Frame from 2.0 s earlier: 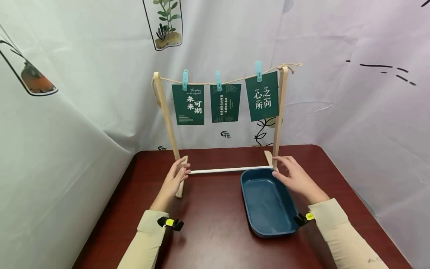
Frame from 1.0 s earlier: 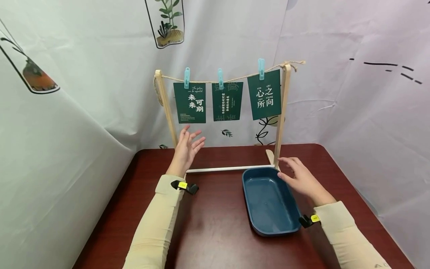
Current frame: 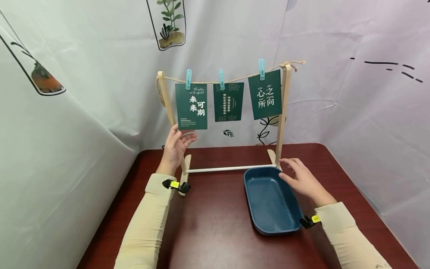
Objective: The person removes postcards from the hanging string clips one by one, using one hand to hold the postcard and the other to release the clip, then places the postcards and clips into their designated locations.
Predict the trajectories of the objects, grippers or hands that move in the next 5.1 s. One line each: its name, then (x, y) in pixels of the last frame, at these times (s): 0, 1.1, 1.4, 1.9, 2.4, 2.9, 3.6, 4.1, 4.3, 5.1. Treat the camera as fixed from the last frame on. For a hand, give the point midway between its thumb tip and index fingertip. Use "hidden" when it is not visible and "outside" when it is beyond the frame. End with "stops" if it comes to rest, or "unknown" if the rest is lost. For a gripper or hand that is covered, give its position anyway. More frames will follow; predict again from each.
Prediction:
left hand: (178, 126) (178, 108) stops
right hand: (279, 169) (280, 168) (280, 170) (281, 171) (281, 171) (279, 174) (266, 169) (247, 151) (239, 144) (216, 118)

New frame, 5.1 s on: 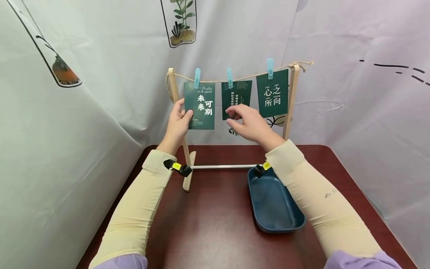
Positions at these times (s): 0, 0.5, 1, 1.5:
right hand: (224, 116) (205, 85) (195, 56) (189, 53)

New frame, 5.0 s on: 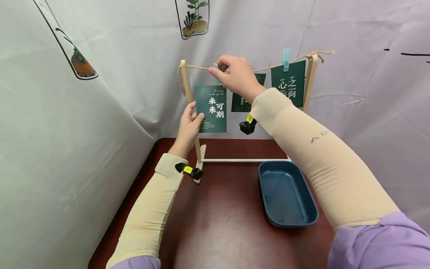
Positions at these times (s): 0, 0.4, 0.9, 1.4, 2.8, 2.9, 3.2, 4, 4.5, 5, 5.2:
green postcard with large white characters: (211, 109) (210, 114) (209, 118) (209, 128) (217, 148) (217, 150) (219, 157) (217, 172) (217, 180) (217, 186) (217, 188)
light blue clothespin: (216, 69) (222, 83) (232, 96) (245, 110) (257, 135) (258, 136) (261, 145) (267, 162) (268, 170) (268, 177) (268, 178)
left hand: (199, 106) (198, 111) (197, 116) (197, 125) (205, 147) (205, 148) (207, 157) (206, 173) (207, 181) (208, 187) (207, 188)
right hand: (208, 69) (217, 81) (228, 96) (241, 110) (255, 136) (256, 137) (260, 146) (266, 164) (267, 172) (267, 179) (267, 180)

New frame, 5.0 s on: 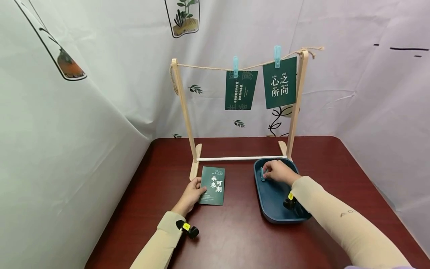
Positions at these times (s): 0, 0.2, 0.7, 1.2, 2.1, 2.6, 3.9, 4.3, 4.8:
left hand: (203, 186) (203, 187) (199, 190) (200, 189) (202, 191) (200, 188) (212, 152) (218, 135) (221, 120)
right hand: (262, 176) (263, 178) (262, 176) (259, 179) (257, 176) (259, 173) (267, 152) (270, 152) (271, 153)

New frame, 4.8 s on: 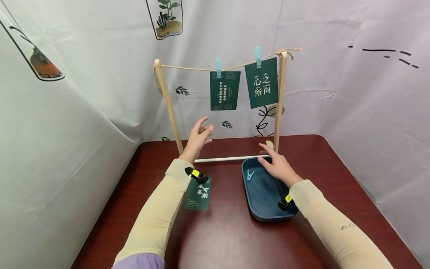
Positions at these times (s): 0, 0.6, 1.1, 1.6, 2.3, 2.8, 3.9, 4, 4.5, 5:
left hand: (207, 121) (210, 100) (212, 91) (217, 95) stops
right hand: (257, 152) (258, 153) (260, 153) (259, 154) (251, 138) (240, 107) (214, 51) (212, 54) (214, 58) (213, 52)

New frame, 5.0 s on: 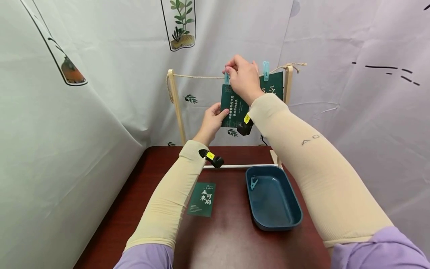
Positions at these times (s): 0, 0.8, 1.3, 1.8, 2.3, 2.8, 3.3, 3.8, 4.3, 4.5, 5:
green postcard with small vertical text: (235, 106) (234, 107) (229, 111) (226, 114) (222, 123) (217, 137) (208, 155) (203, 179) (201, 190) (202, 193) (202, 195)
light blue clothespin: (227, 75) (227, 68) (232, 76) (239, 90) (244, 107) (252, 125) (256, 142) (257, 159) (258, 169) stops
left hand: (227, 106) (225, 108) (221, 111) (218, 114) (214, 121) (209, 136) (199, 154) (196, 175) (195, 188) (196, 191) (197, 194)
right hand: (224, 64) (223, 59) (228, 69) (235, 84) (242, 104) (250, 125) (256, 145) (257, 161) (257, 172) stops

